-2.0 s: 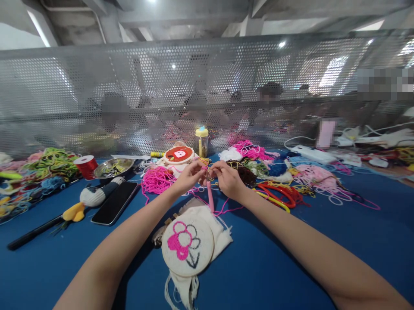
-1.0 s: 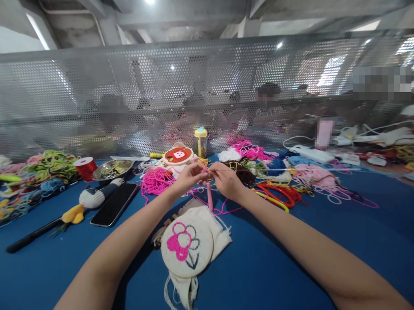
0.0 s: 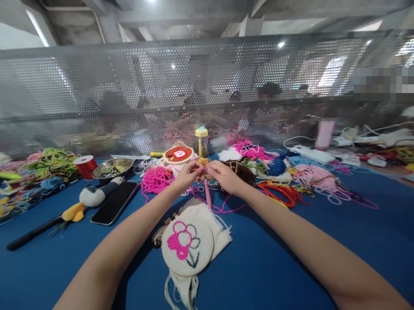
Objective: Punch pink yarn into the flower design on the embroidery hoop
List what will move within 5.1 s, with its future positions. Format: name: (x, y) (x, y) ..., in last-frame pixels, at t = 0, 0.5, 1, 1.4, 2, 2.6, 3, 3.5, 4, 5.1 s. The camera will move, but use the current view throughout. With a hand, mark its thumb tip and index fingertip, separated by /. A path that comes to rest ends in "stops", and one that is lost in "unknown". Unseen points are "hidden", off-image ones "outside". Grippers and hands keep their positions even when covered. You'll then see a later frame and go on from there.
pink punch needle: (208, 193) (217, 188) (217, 190) (218, 190) (212, 183) (214, 185) (217, 180) (214, 169) (215, 153) (238, 145)
thin wire needle threader: hidden hidden hidden hidden (196, 117) hidden hidden hidden hidden (197, 153)
left hand: (205, 168)/(202, 170) (198, 162)/(198, 164) (197, 160)/(198, 160) (194, 158)/(193, 162) (203, 163)/(200, 163) (205, 157)/(203, 160) (200, 150)/(200, 156) (201, 153)/(199, 154) (189, 146)/(187, 150) (189, 151)/(187, 154)
right hand: (208, 169)/(211, 177) (204, 174)/(209, 182) (204, 175)/(209, 184) (204, 176)/(209, 184) (206, 173)/(211, 183) (206, 172)/(207, 179) (208, 171)/(211, 178) (209, 168)/(208, 167) (227, 147)/(222, 158) (267, 126)/(252, 134)

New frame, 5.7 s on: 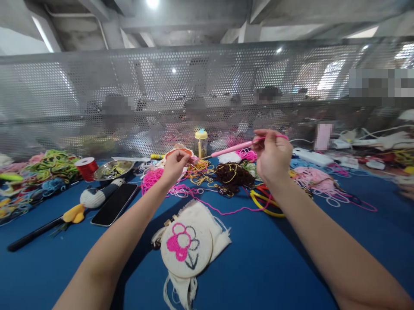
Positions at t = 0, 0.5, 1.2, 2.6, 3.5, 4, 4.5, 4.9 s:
pink punch needle: (233, 149) (217, 151) (216, 148) (252, 155) (220, 249) (226, 279) outside (243, 308)
pink yarn strand: (229, 213) (230, 213) (231, 213) (251, 221) (259, 230) (259, 237) (255, 240) (252, 240)
thin wire needle threader: (196, 160) hidden hidden (198, 177) hidden hidden hidden hidden
left hand: (189, 155)/(189, 159) (195, 161)/(192, 163) (200, 159)/(196, 164) (195, 189)/(196, 187) (162, 242)/(153, 247) (178, 251)/(178, 244) (178, 261)/(177, 239) (177, 261)/(176, 240)
right hand: (270, 127)/(257, 133) (263, 131)/(253, 145) (226, 151)/(233, 142) (230, 150)/(230, 146) (204, 240)/(195, 233) (207, 268)/(197, 260) (216, 291)/(212, 294) (215, 287)/(215, 295)

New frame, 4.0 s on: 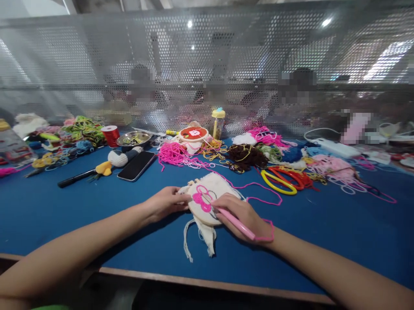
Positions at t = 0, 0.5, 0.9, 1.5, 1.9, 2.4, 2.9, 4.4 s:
pink punch needle: (235, 222) (249, 240) (249, 238) (248, 242) (246, 241) (241, 237) (231, 224) (234, 221)
left hand: (195, 199)/(194, 197) (196, 205)/(194, 192) (195, 205)/(194, 192) (197, 212)/(195, 198) (198, 216)/(195, 201) (191, 215)/(200, 204) (200, 217)/(208, 202) unknown
right hand: (219, 214)/(211, 207) (227, 227)/(224, 227) (226, 225)/(226, 228) (222, 227)/(219, 230) (218, 225)/(216, 230) (215, 224)/(211, 221) (210, 216)/(212, 216) (212, 217)/(212, 216)

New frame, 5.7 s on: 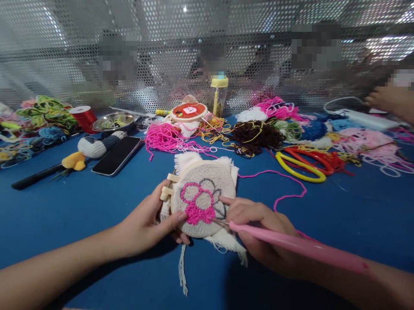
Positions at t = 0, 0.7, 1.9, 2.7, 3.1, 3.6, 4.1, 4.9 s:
pink punch needle: (288, 245) (279, 280) (295, 261) (257, 252) (294, 241) (299, 245) (284, 245) (262, 273)
pink yarn strand: (301, 187) (303, 188) (303, 191) (299, 194) (296, 191) (297, 190) (297, 190) (284, 194)
left hand: (187, 214)/(186, 189) (187, 235)/(192, 211) (192, 209)/(183, 190) (193, 222)/(190, 204) (189, 205)/(187, 197) (189, 204)/(190, 200) (190, 207)/(189, 198) (193, 225)/(193, 208)
right hand: (239, 230)/(233, 228) (230, 242)/(219, 246) (241, 222)/(244, 229) (219, 229)/(220, 222) (238, 222)/(238, 223) (243, 224)/(242, 223) (236, 224)/(233, 226) (225, 224)/(217, 231)

